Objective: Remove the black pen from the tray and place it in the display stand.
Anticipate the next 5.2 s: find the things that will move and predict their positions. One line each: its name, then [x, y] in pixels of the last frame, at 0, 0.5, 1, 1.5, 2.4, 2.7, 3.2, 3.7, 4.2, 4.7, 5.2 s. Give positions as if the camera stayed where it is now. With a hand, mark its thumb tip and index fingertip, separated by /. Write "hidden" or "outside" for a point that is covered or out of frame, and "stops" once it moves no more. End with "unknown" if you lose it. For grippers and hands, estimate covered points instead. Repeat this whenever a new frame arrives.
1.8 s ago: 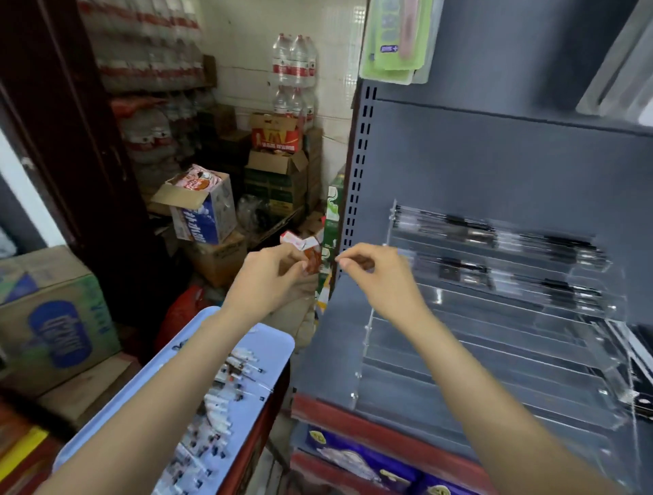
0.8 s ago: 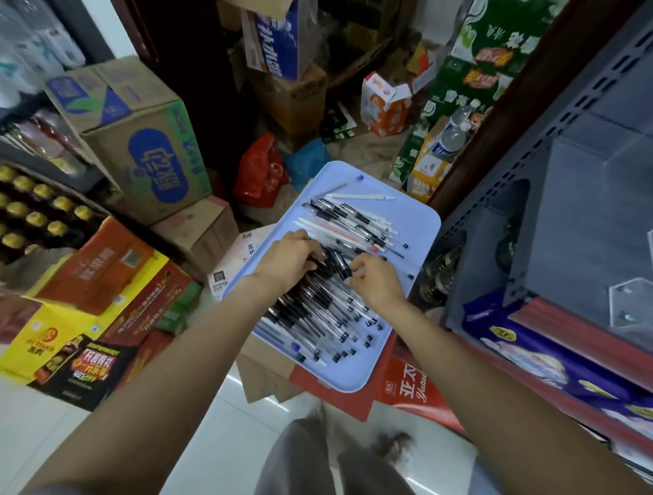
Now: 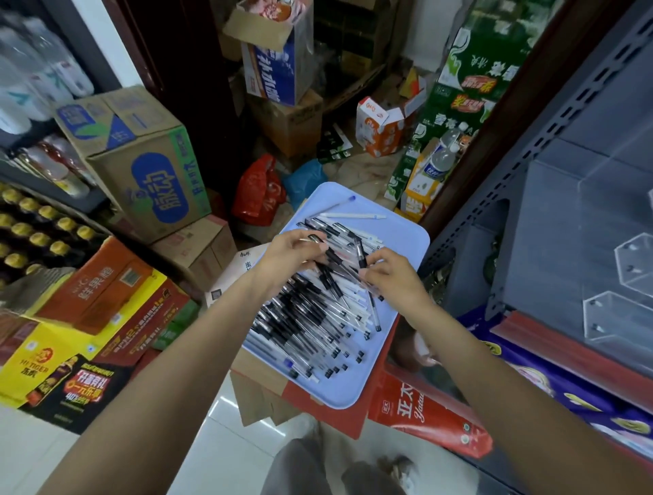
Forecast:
black gel pen with clear barrel: [335, 258] [534, 101] outside outside outside hidden hidden hidden hidden hidden hidden
black gel pen with clear barrel: [367, 281] [587, 174] outside outside outside outside outside outside hidden hidden hidden
left hand: [327, 247]/[328, 243] [528, 100]/[552, 118] outside outside outside outside outside outside outside [347, 247]/[352, 244] [303, 281]/[312, 275]
right hand: [358, 269]/[364, 264] [576, 164]/[597, 134] outside outside outside outside outside outside outside [397, 261]/[380, 256] [339, 290]/[346, 295]

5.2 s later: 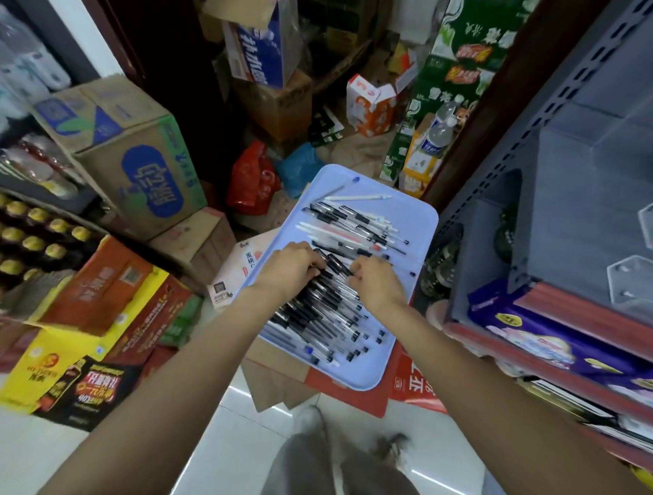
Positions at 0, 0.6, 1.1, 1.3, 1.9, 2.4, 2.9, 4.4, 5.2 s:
black gel pen with clear barrel: hidden [340, 269] [369, 220] [440, 192] outside outside outside outside outside
black gel pen with clear barrel: [349, 274] [380, 260] [428, 220] [506, 184] outside outside outside outside outside
left hand: [315, 268]/[322, 262] [322, 273]/[326, 262] [369, 220]/[370, 212] [442, 183]/[425, 187] outside outside outside outside outside
right hand: [352, 275]/[359, 279] [376, 256]/[376, 252] [421, 204]/[419, 196] [506, 172]/[521, 167] outside outside outside outside outside

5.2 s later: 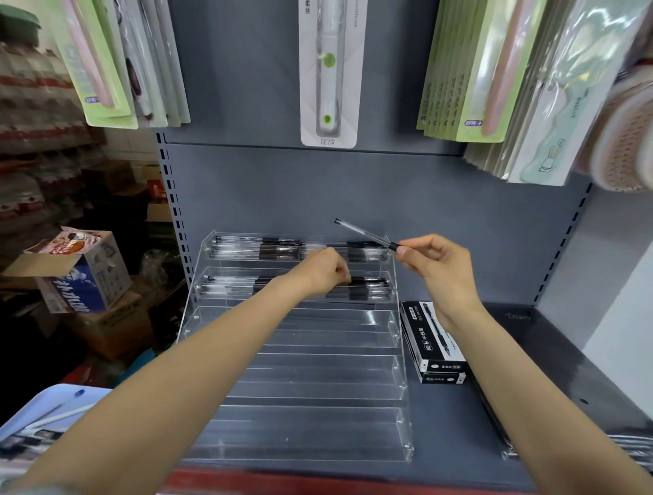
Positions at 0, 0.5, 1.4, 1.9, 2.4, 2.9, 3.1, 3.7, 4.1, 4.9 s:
black gel pen with clear barrel: [382, 241] [387, 241] [390, 243] [371, 242] [352, 245] [284, 255] [261, 266] [248, 280] [248, 279] [253, 280]
left hand: [345, 271]/[348, 278] [349, 275]/[348, 278] [351, 282]/[354, 277] [305, 279]/[331, 279] [319, 287]/[362, 274] [215, 267]/[217, 247] [194, 276]/[191, 243] [194, 285]/[203, 257] [227, 285]/[243, 267] [226, 278]/[238, 279]
right hand: [399, 249]/[401, 245] [404, 251]/[406, 245] [407, 253]/[411, 247] [388, 250]/[391, 245] [368, 253]/[369, 248] [299, 261]/[297, 257] [277, 266]/[270, 263] [277, 276]/[264, 273] [283, 276]/[269, 273] [283, 275]/[277, 276]

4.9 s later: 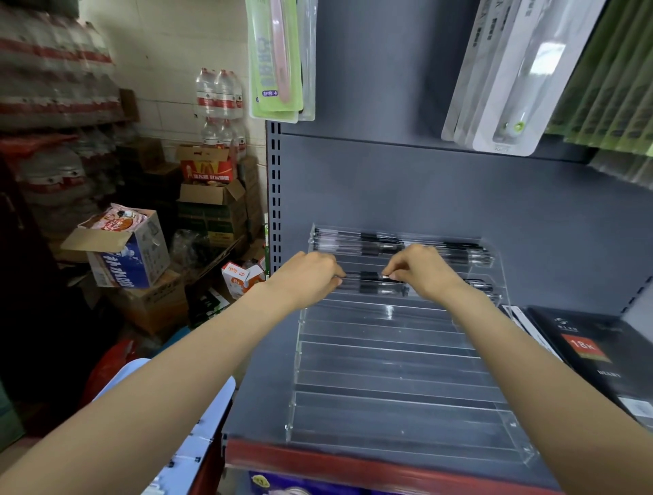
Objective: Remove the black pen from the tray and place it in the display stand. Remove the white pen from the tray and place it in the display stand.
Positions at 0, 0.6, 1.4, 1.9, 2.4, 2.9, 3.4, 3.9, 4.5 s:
black gel pen with clear barrel: hidden hidden hidden hidden hidden [139, 407] [130, 404] [103, 332] [281, 276]
black gel pen with clear barrel: hidden hidden hidden hidden hidden hidden [171, 407] [154, 332] [320, 301]
left hand: [340, 272]/[344, 273] [343, 272]/[340, 277] [344, 272]/[345, 268] [229, 285]/[238, 280] [63, 438]/[75, 432] [105, 412]/[126, 392] [111, 401]/[113, 399] [96, 319]/[95, 326] [276, 276]/[286, 264]
right hand: [391, 272]/[382, 273] [392, 274]/[388, 275] [393, 272]/[389, 272] [288, 292]/[279, 291] [130, 430]/[116, 448] [171, 412]/[173, 404] [180, 407]/[183, 407] [141, 339]/[132, 348] [317, 297]/[317, 298]

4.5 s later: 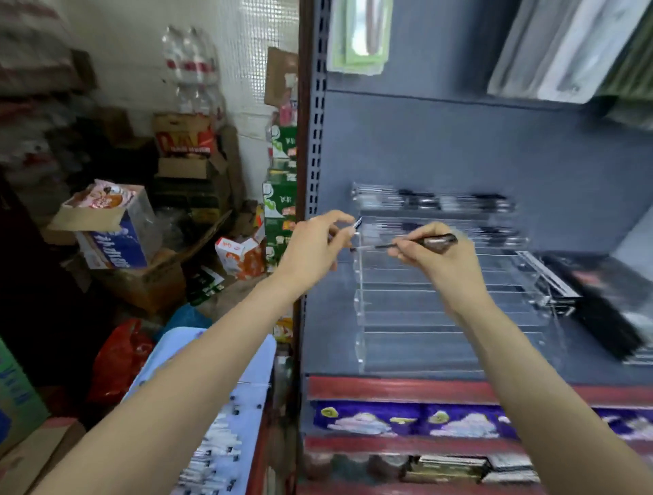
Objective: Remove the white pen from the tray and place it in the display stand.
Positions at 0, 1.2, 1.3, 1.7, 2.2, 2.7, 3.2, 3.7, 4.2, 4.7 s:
black gel pen with clear barrel: [352, 228] [475, 267] [476, 267] [478, 267] stops
black gel pen with clear barrel: [406, 244] [556, 223] [556, 223] [551, 228] [516, 233] [417, 259] [401, 266] stops
left hand: [352, 226]/[356, 217] [476, 258]/[471, 257] [479, 259]/[473, 257] [483, 261]/[473, 263] [465, 260]/[459, 244] [375, 257]/[361, 228] [373, 257]/[359, 228] [372, 257]/[357, 228] [360, 260]/[351, 243] [182, 352]/[188, 348]
right hand: [399, 242]/[406, 241] [567, 232]/[577, 230] [566, 232]/[574, 229] [562, 234]/[572, 232] [525, 238]/[531, 234] [429, 255]/[427, 254] [412, 260]/[410, 259] [421, 268]/[416, 270] [410, 267]/[404, 263] [223, 336]/[222, 336]

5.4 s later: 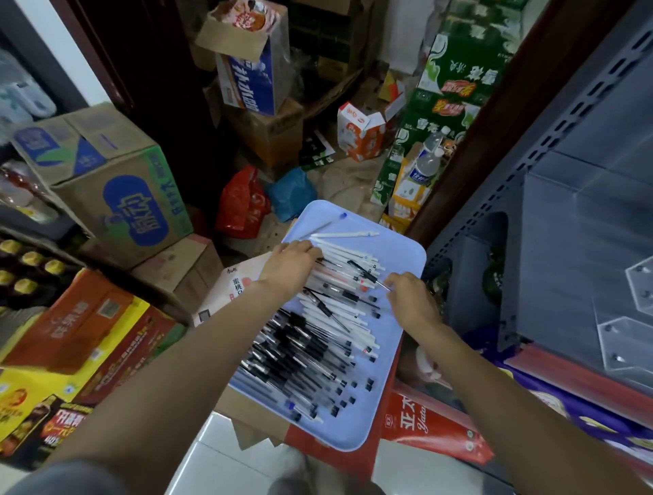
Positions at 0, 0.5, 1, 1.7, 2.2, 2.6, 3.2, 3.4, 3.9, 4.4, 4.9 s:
black gel pen with clear barrel: hidden [335, 264] [335, 258] [587, 186] outside outside outside stops
black gel pen with clear barrel: [371, 278] [377, 263] [374, 258] outside outside outside outside outside outside outside hidden
left hand: [304, 261]/[321, 245] [315, 250]/[318, 256] [314, 240]/[321, 236] [565, 183]/[555, 138] outside outside outside outside outside outside outside
right hand: [399, 292]/[388, 283] [395, 280]/[388, 278] [389, 279]/[383, 278] outside outside outside outside outside outside outside outside

